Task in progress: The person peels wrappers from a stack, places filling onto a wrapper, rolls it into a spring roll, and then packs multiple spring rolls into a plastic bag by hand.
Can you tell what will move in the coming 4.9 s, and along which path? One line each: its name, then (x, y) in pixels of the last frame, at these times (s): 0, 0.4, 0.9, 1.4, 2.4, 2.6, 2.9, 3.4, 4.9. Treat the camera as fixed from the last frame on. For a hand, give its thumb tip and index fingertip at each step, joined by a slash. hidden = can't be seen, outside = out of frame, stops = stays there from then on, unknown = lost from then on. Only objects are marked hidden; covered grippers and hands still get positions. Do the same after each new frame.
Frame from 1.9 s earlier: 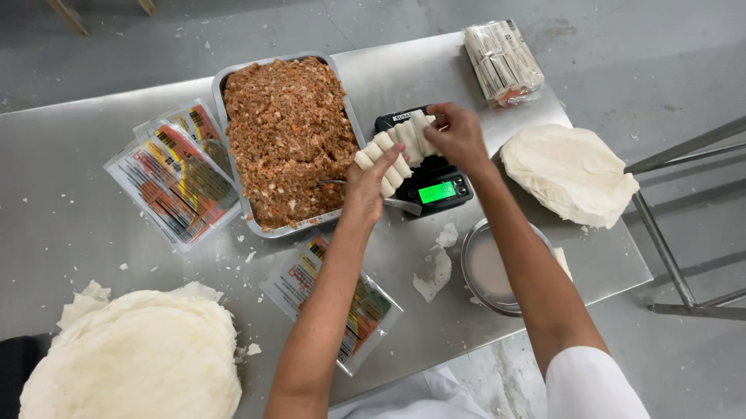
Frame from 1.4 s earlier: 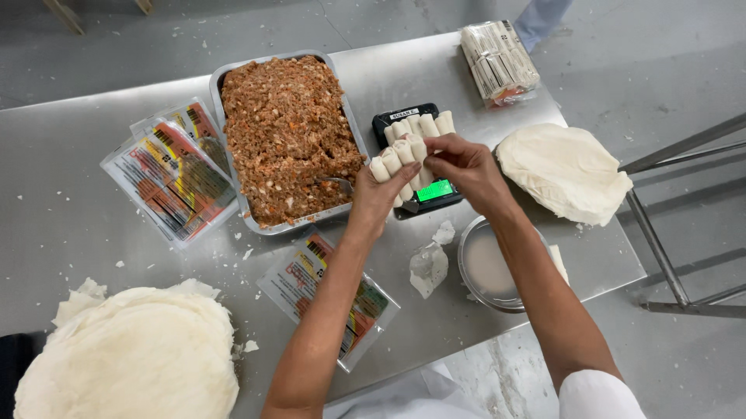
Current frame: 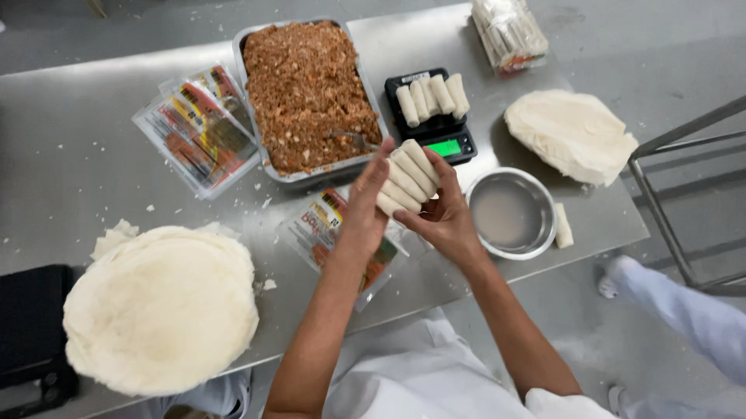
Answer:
bunch of white spring rolls: (407, 178) (370, 215) (411, 226) (395, 231) (475, 269) (444, 288) (394, 292) (391, 287) (443, 295)
left hand: (399, 163)/(396, 151) (357, 188)/(353, 165) (396, 201)/(390, 178) (384, 205)/(377, 183) (388, 288)/(384, 266) (375, 268)/(377, 266) (380, 282)/(381, 279) (375, 274)/(378, 269) (384, 292)/(379, 264)
right hand: (397, 211)/(431, 143) (482, 211)/(479, 194) (436, 264)/(421, 231) (418, 266)/(401, 249) (476, 288)/(507, 256) (448, 307)/(479, 276) (399, 314)/(412, 277) (388, 310)/(412, 267) (459, 317)/(457, 270)

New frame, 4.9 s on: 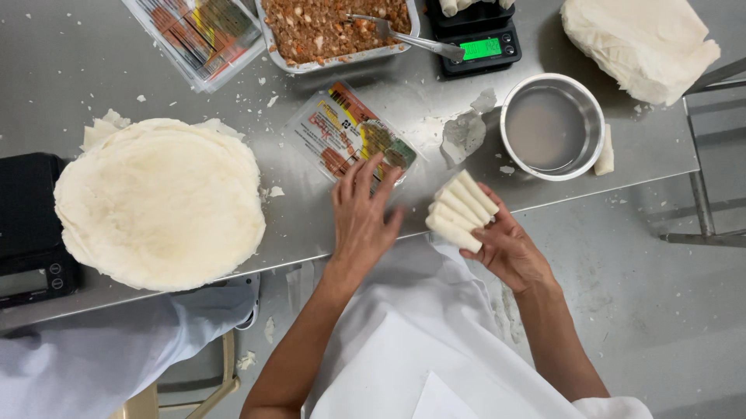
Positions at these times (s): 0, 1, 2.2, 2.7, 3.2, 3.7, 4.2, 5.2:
bunch of white spring rolls: (462, 211) (425, 182) (363, 153) (329, 157) (304, 138) (283, 130) (289, 121) (313, 143)
printed clear plastic bag: (353, 139) (358, 131) (381, 169) (362, 170) (344, 153) (317, 135) (322, 118) (351, 147)
single white spring roll: outside outside outside outside outside (577, 88) (533, 110) (349, 111)
left hand: (398, 202)/(395, 170) (380, 191)/(383, 182) (440, 226)/(449, 220) (297, 157)/(316, 140) (249, 133)/(290, 102) (233, 111)/(270, 78) (234, 139)/(261, 98) (265, 143)/(287, 98)
right hand: (476, 233)/(480, 185) (437, 207)/(438, 161) (393, 185)/(400, 130) (376, 187)/(366, 128) outside (586, 97)/(577, 72) (549, 132)/(556, 108) (408, 164)/(385, 125)

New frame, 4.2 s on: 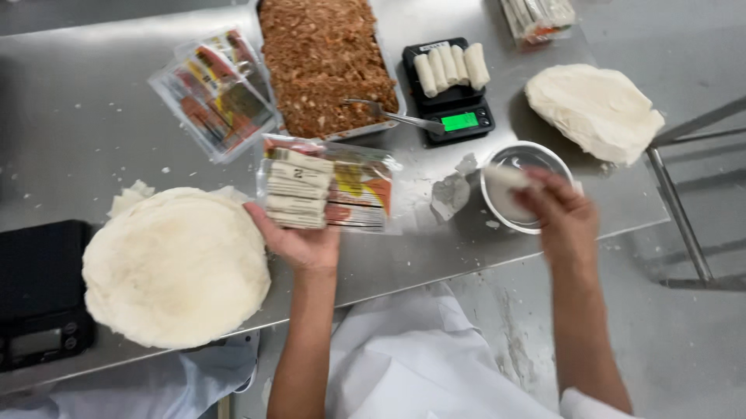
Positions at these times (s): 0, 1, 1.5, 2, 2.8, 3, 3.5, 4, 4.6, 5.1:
bunch of white spring rolls: (298, 190) (321, 209) (308, 207) (326, 222) (328, 211) stops
printed clear plastic bag: (328, 186) (352, 213) (338, 209) (357, 224) (373, 230) stops
single white spring roll: (508, 178) (350, 186) hidden hidden hidden hidden hidden hidden hidden hidden
bunch of white spring rolls: (450, 69) (450, 69) (450, 69) (450, 69) (449, 72) (458, 65) (455, 91) (448, 97) (429, 114) (453, 115)
left hand: (252, 208)/(276, 173) (280, 213)/(299, 175) (254, 230)/(297, 180) (270, 197)/(305, 186) (428, 68)/(423, 73) (439, 68)/(428, 61) (449, 89)/(450, 77) (455, 105)/(442, 83) (430, 97)/(435, 89) (448, 106)/(454, 98)
right hand: (525, 195)/(529, 175) (403, 227)/(382, 194) (426, 188)/(397, 169) (409, 206)/(392, 190) (465, 64)/(481, 59) (476, 59)/(486, 55) (475, 96)/(474, 81) (440, 123)/(460, 84) (508, 95)/(522, 80) (481, 114)/(480, 86)

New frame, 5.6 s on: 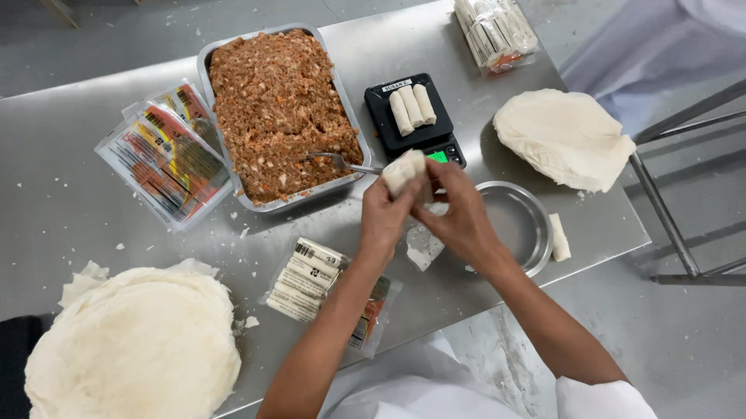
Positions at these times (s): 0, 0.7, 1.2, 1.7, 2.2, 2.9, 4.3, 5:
bunch of white spring rolls: (404, 173) (358, 160) (362, 161) (364, 154) (359, 180) (342, 231) (333, 412) (451, 348)
left hand: (420, 183)/(416, 175) (382, 145)/(378, 127) (370, 149)/(378, 138) (376, 148)/(376, 140) (368, 178)/(369, 170) (364, 206)/(358, 210) (326, 340)/(322, 315) (361, 335)/(362, 323)
right hand: (404, 207)/(418, 159) (410, 130)/(406, 109) (406, 114)/(407, 103) (405, 138)/(402, 119) (418, 114)/(402, 95) (389, 207)/(382, 174) (364, 382)/(372, 316) (480, 331)/(487, 298)

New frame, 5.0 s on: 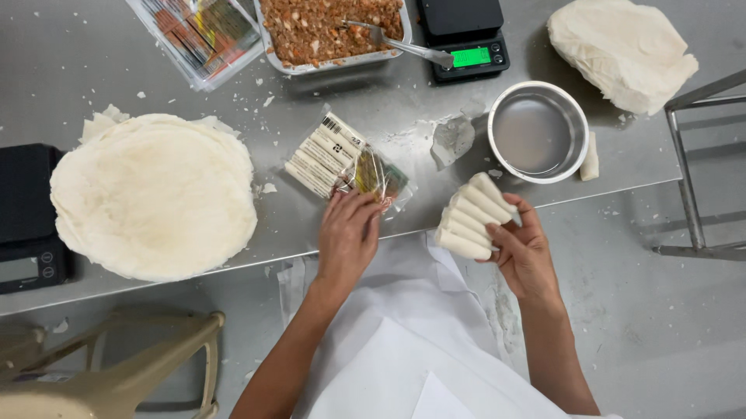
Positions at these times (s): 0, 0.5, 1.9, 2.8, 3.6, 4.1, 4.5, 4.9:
bunch of white spring rolls: (474, 218) (413, 225) (462, 213) (399, 197) (400, 200) (378, 197) (393, 195) (403, 194)
left hand: (377, 216)/(380, 205) (364, 236)/(375, 212) (385, 204)/(377, 172) (410, 184)/(413, 175) (414, 190)/(412, 173) (381, 180)/(389, 166) (399, 187)/(398, 168) (412, 191)/(406, 168)
right hand: (495, 228)/(508, 200) (431, 235)/(439, 205) (470, 232)/(497, 202) (434, 196)/(436, 178) (428, 196)/(434, 170) (438, 188)/(444, 167) (428, 187)/(433, 160) (399, 231)/(431, 167)

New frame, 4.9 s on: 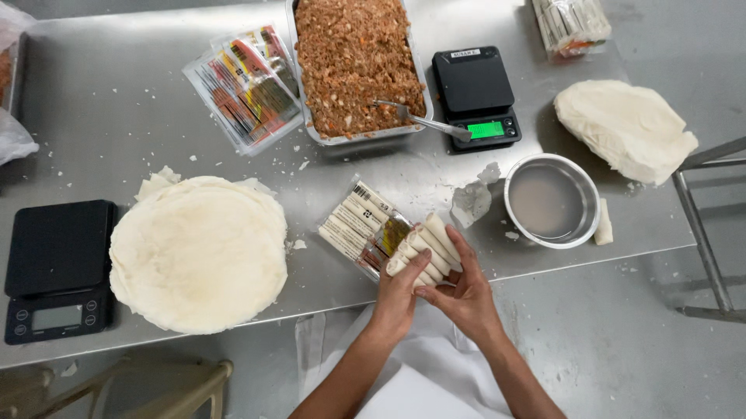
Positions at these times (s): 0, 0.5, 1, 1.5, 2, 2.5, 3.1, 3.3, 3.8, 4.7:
bunch of white spring rolls: (354, 220) (354, 220) (354, 220) (354, 220) (357, 217) (356, 215) (357, 214) (359, 214) (360, 217) (372, 226)
printed clear plastic bag: (368, 229) (368, 229) (368, 229) (373, 230) (370, 228) (372, 227) (373, 228) (375, 229) (389, 234) (401, 243)
bunch of white spring rolls: (424, 251) (408, 267) (452, 261) (482, 296) (445, 328) (436, 324) (428, 314) (435, 284) (447, 267) (426, 255)
left hand: (434, 250)/(427, 227) (398, 240)/(391, 212) (412, 263)/(403, 214) (412, 292)/(405, 270) (394, 279)/(393, 279) (396, 279)/(395, 278) (395, 278)/(397, 272) (388, 286)/(398, 271) (435, 289)/(451, 275) (355, 234)/(341, 200)
right hand: (420, 287)/(451, 227) (421, 299)/(440, 238) (470, 271)/(484, 233) (501, 304)/(505, 268) (461, 324)/(453, 288) (449, 324)/(442, 289) (445, 312)/(440, 279) (452, 294)/(459, 261) (454, 286)/(467, 254) (438, 273)/(451, 238)

